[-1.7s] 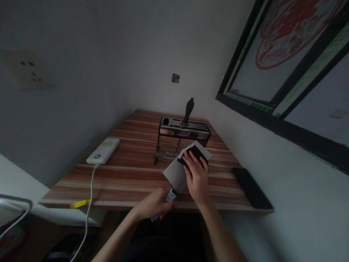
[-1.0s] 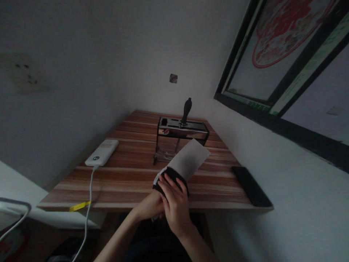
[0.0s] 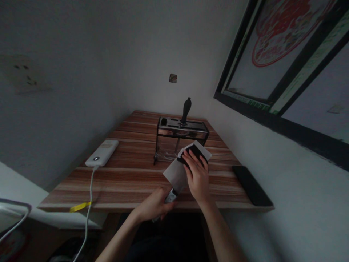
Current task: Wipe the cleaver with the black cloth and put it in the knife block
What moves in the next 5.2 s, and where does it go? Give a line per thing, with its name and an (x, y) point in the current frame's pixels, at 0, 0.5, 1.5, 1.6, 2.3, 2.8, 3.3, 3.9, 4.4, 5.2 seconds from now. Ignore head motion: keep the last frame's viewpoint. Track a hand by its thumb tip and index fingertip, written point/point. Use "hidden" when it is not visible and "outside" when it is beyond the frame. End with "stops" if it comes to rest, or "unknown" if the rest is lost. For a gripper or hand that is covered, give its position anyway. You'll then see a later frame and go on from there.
steel cleaver: (178, 175) (181, 172) (186, 166) (185, 166) (188, 156) (181, 172) (181, 171) (186, 164) (185, 166) (177, 175)
black cloth: (193, 154) (201, 144) (172, 180) (171, 180) (181, 164) (198, 145) (199, 147) (175, 174) (171, 179) (189, 156)
left hand: (175, 204)/(173, 204) (174, 204)/(172, 205) (170, 204)/(175, 199) (170, 203)/(176, 197) (174, 204)/(174, 203) (174, 204)/(171, 205) stops
right hand: (187, 165)/(181, 156) (198, 154)/(194, 145) (165, 194)/(156, 183) (165, 194)/(156, 183) (175, 177)/(168, 167) (194, 154)/(190, 146) (195, 157)/(191, 149) (169, 185)/(160, 175) (165, 191)/(155, 179) (184, 168)/(177, 158)

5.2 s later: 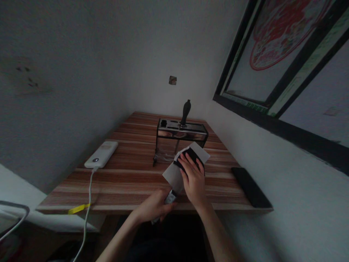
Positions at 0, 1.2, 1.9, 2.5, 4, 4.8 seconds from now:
steel cleaver: (176, 176) (174, 177) (185, 167) (175, 177) (184, 167) (186, 165)
black cloth: (189, 158) (188, 162) (173, 180) (187, 160) (170, 181) (175, 176)
left hand: (174, 206)/(171, 207) (174, 206)/(173, 205) (169, 207)/(173, 207) (174, 205)/(174, 205) (167, 207)/(174, 206) (170, 208)/(170, 210)
right hand: (183, 169)/(177, 159) (182, 172)/(175, 163) (166, 193)/(157, 183) (181, 172)/(176, 162) (164, 193)/(155, 182) (168, 189)/(159, 179)

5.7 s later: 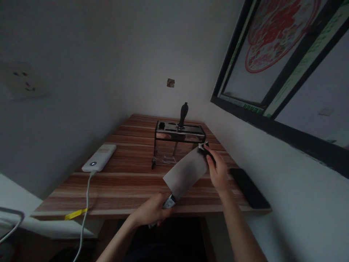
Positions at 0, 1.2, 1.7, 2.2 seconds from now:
steel cleaver: (181, 177) (179, 184) (188, 159) (203, 117)
black cloth: (204, 150) (203, 188) (200, 188) (199, 184)
left hand: (172, 211)/(168, 212) (168, 223)/(170, 203) unknown
right hand: (208, 156)/(204, 148) (204, 171)/(201, 169) (204, 172)/(200, 170) (206, 170)/(203, 166)

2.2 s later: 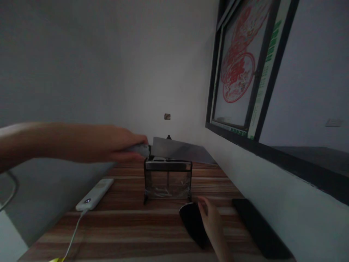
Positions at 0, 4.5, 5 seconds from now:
steel cleaver: (169, 151) hidden (180, 170)
right hand: (200, 203)/(198, 199) (191, 200)/(193, 196) (191, 200)/(192, 196)

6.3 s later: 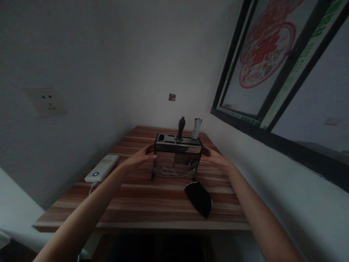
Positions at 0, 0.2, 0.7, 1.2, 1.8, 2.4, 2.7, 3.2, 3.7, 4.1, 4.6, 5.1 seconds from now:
black cloth: (200, 198) (200, 198) (200, 198) (200, 198) (200, 198) (200, 198) (200, 198) (200, 198) (201, 198) (206, 197) (213, 197) (215, 198)
clear knife block with black frame: (177, 157) (177, 157) (176, 157) (192, 158) (212, 160) stops
left hand: (157, 156)/(159, 144) (157, 157)/(161, 144) (158, 156)/(160, 144) (175, 155)/(174, 143) (194, 157)/(191, 145) (194, 159)/(192, 146) (194, 160)/(192, 146) (186, 163)/(190, 160) (192, 200)/(197, 195) (197, 209)/(204, 201) (207, 218)/(212, 205) (206, 216)/(213, 204)
right hand: (200, 160)/(196, 145) (199, 161)/(195, 145) (198, 161)/(194, 146) (215, 160)/(210, 148) (234, 162)/(228, 152) (234, 163)/(228, 154) (234, 163)/(228, 153) (244, 172)/(242, 166) (211, 204)/(214, 213) (217, 200)/(218, 203) (225, 197)/(224, 196) (229, 195)/(227, 192)

